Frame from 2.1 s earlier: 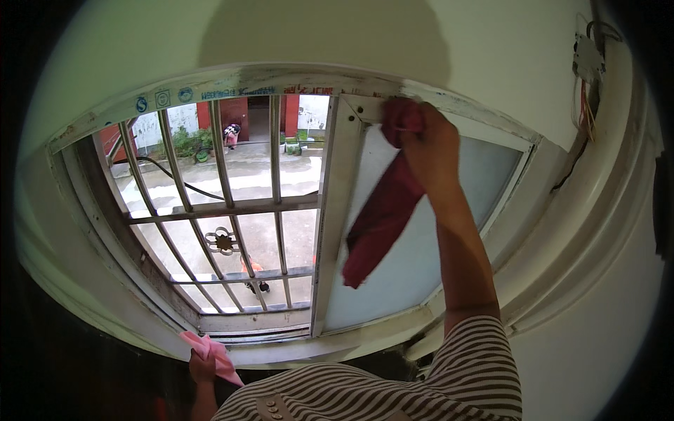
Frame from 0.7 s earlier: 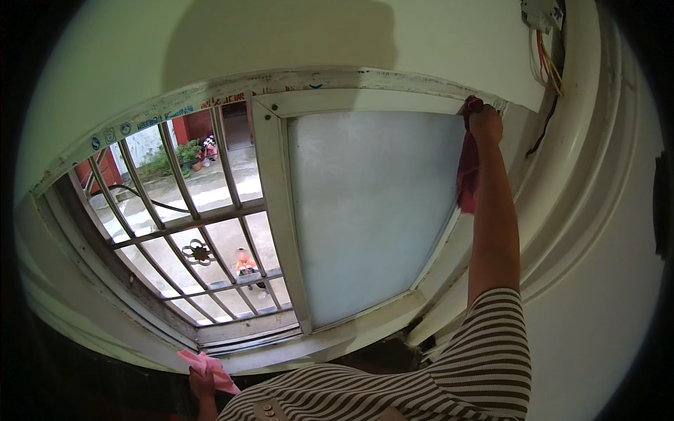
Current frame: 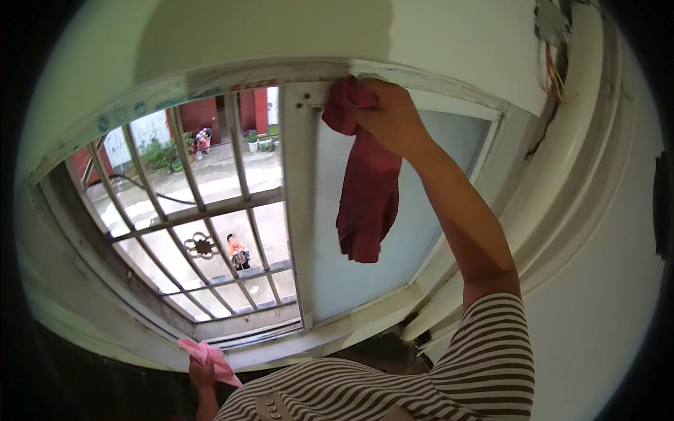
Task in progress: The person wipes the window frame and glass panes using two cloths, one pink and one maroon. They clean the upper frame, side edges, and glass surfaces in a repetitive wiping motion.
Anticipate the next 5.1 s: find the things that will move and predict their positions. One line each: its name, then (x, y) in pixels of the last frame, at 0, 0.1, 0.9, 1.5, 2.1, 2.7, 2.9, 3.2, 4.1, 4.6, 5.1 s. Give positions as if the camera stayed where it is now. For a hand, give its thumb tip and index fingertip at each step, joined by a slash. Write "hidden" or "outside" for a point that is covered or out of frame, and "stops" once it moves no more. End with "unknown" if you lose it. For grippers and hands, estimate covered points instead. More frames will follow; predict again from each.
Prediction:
maroon cloth: (369, 174) (362, 176) (435, 198) (449, 166) (371, 170) (380, 175) (422, 166) (461, 165) (377, 262) (351, 227) (311, 233)
pink cloth: (213, 360) (213, 360) (207, 365) (209, 368) (208, 361) (206, 368) (206, 369) (205, 371) (211, 367) stops
left hand: (209, 355)/(196, 352) (210, 356)/(197, 353) (205, 362)/(193, 362) (207, 363)/(192, 362) (206, 356)/(192, 355) (202, 364)/(189, 363) stops
right hand: (350, 110)/(353, 93) (345, 116)/(344, 98) (450, 129)/(446, 119) (460, 109)/(462, 107) (362, 99)/(367, 84) (382, 108)/(387, 88) (435, 103)/(440, 95) (481, 115)/(484, 113) (384, 215)/(382, 204) (341, 197)/(344, 188) (302, 179)/(318, 167)

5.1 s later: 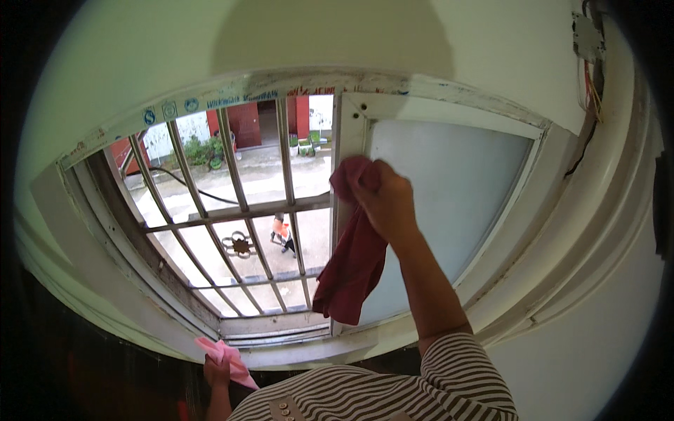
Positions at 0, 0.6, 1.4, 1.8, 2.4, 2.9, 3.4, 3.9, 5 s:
maroon cloth: (356, 242) (372, 247) (404, 316) (430, 332) (426, 338) (425, 339) (424, 339) (402, 338) (283, 179)
pink cloth: (229, 360) (228, 359) (273, 212) (352, 169) (364, 153) (375, 249) (373, 260) (317, 352) (221, 371)
left hand: (229, 355)/(214, 355) (227, 353)/(212, 347) (266, 208)/(246, 191) (342, 176)/(334, 154) (349, 160)/(367, 135) (373, 240)/(376, 228) (366, 260)/(368, 255) (318, 347)/(320, 339) (215, 368)/(206, 364)
right hand: (351, 188)/(368, 177) (361, 189)/(373, 177) (403, 286)/(411, 279) (427, 316)/(436, 315) (426, 320)/(435, 315) (427, 318)/(436, 316) (428, 321)/(436, 316) (398, 322)/(404, 315) (285, 121)/(300, 107)

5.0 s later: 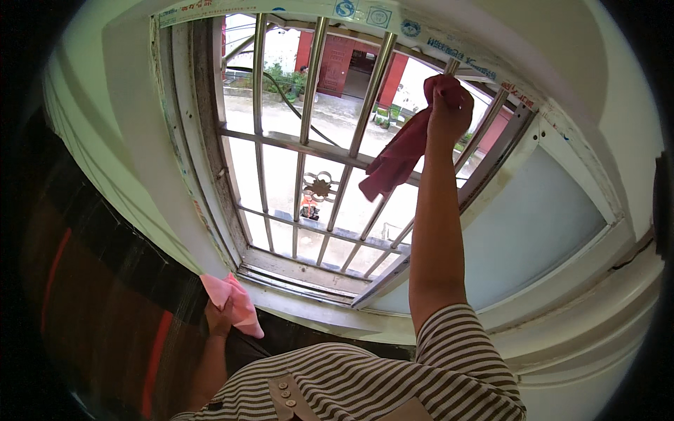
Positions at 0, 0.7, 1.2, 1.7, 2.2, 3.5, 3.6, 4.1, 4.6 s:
maroon cloth: (406, 145) (383, 199) (370, 222) (345, 248) (347, 280) (305, 238) (304, 239) (302, 266) (287, 227)
pink cloth: (235, 302) (232, 297) (239, 305) (246, 306) (249, 312) (234, 318) stops
left hand: (231, 297)/(221, 289) (227, 291)/(220, 284) (236, 300)/(226, 293) (244, 302)/(236, 297) (246, 311)/(237, 302) (233, 319)/(223, 311) (231, 319)/(222, 312) (234, 313)/(224, 304) (234, 317)/(224, 312)
right hand: (434, 93)/(453, 88) (399, 155)/(418, 145) (380, 154)/(380, 152) (356, 235)/(350, 230) (352, 249)/(351, 244) (311, 218)/(312, 217) (308, 216)/(310, 216) (301, 247)/(302, 243) (285, 201)/(287, 199)

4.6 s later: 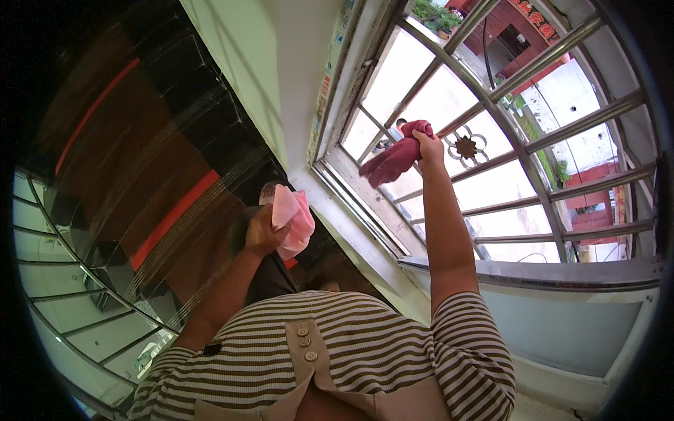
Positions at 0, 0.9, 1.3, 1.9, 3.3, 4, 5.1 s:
maroon cloth: (398, 156) (374, 146) (379, 180) (388, 234) (440, 322) (432, 345) (428, 351)
pink cloth: (294, 219) (291, 222) (299, 224) (306, 215) (619, 239) (591, 283) (569, 282)
left hand: (291, 220)/(283, 209) (287, 221)/(280, 211) (295, 225)/(288, 212) (305, 211)/(297, 198) (628, 234)/(634, 211) (597, 288)/(607, 259) (585, 277)/(604, 233)
right hand: (413, 130)/(414, 128) (392, 130)/(394, 126) (391, 170)/(390, 166) (411, 226)/(399, 213) (458, 322)/(453, 308) (453, 346)/(454, 334) (448, 352)/(449, 344)

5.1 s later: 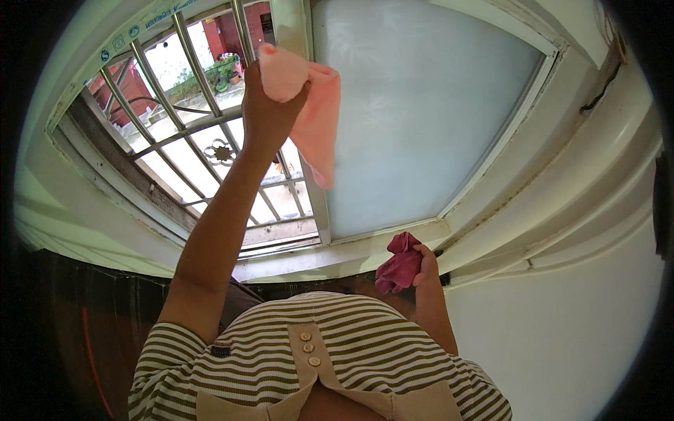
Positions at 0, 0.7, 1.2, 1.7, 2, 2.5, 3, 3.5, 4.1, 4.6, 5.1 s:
maroon cloth: (399, 265) (403, 263) (399, 259) (395, 251) (397, 256) (402, 252) (398, 250) (399, 241) (404, 241) (415, 244) (377, 211)
pink cloth: (311, 105) (310, 108) (254, 134) (289, 128) (291, 119) (185, 149) (140, 172) (149, 169) (121, 186) (118, 187) (145, 202)
white-framed sliding window screen: (411, 118) (411, 118) (400, 107) (392, 104) (394, 102) (308, 113) (272, 131) (251, 121) (228, 144) (228, 142) (226, 135)
left hand: (309, 85)/(269, 61) (307, 90)/(307, 51) (272, 99)/(286, 71) (280, 103)/(275, 73) (287, 87)/(283, 84) (175, 118)/(177, 114) (127, 140)/(129, 138) (135, 146)/(129, 149) (107, 159)/(105, 163) (104, 162)/(103, 166) (133, 184)/(131, 189)
right hand: (413, 246)/(408, 241) (420, 244)/(414, 238) (417, 240)/(410, 233) (411, 231)/(401, 223) (417, 235)/(410, 229) (418, 231)/(408, 224) (414, 227)/(403, 220) (411, 221)/(400, 215) (418, 223)/(409, 217) (426, 225)/(418, 218) (379, 185)/(377, 177)

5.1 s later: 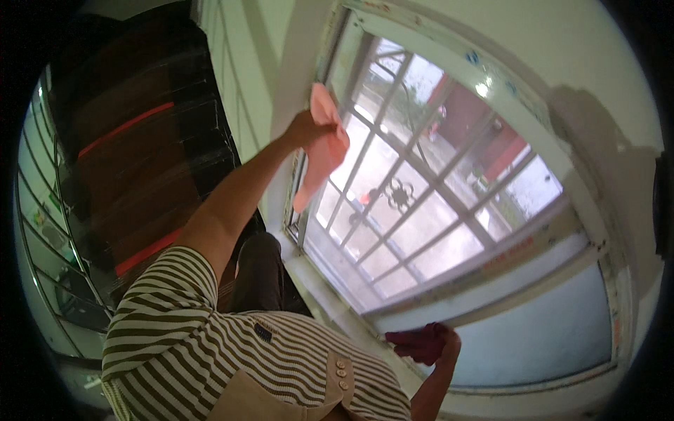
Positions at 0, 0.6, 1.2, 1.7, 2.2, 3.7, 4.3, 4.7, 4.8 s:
maroon cloth: (421, 343) (413, 338) (398, 334) (396, 329) (393, 329) (388, 329) stops
pink cloth: (324, 145) (319, 139) (307, 138) (370, 91) (485, 223) (465, 223) (340, 124) (448, 257) (443, 267)
white-framed sliding window screen: (430, 200) (431, 183) (420, 184) (418, 195) (420, 186) (414, 203) (406, 200) stops
left hand: (336, 125)/(327, 124) (330, 120)/(321, 115) (320, 116)/(309, 110) (406, 81)/(392, 63) (513, 269)/(539, 257) (469, 259)/(492, 261) (358, 122)/(342, 102) (449, 270)/(471, 259) (448, 294)/(470, 296)
right hand: (444, 332)/(447, 325) (435, 324)/(439, 319) (423, 317)/(429, 312) (419, 316)/(427, 312) (419, 313)/(427, 310) (412, 314)/(424, 312) stops

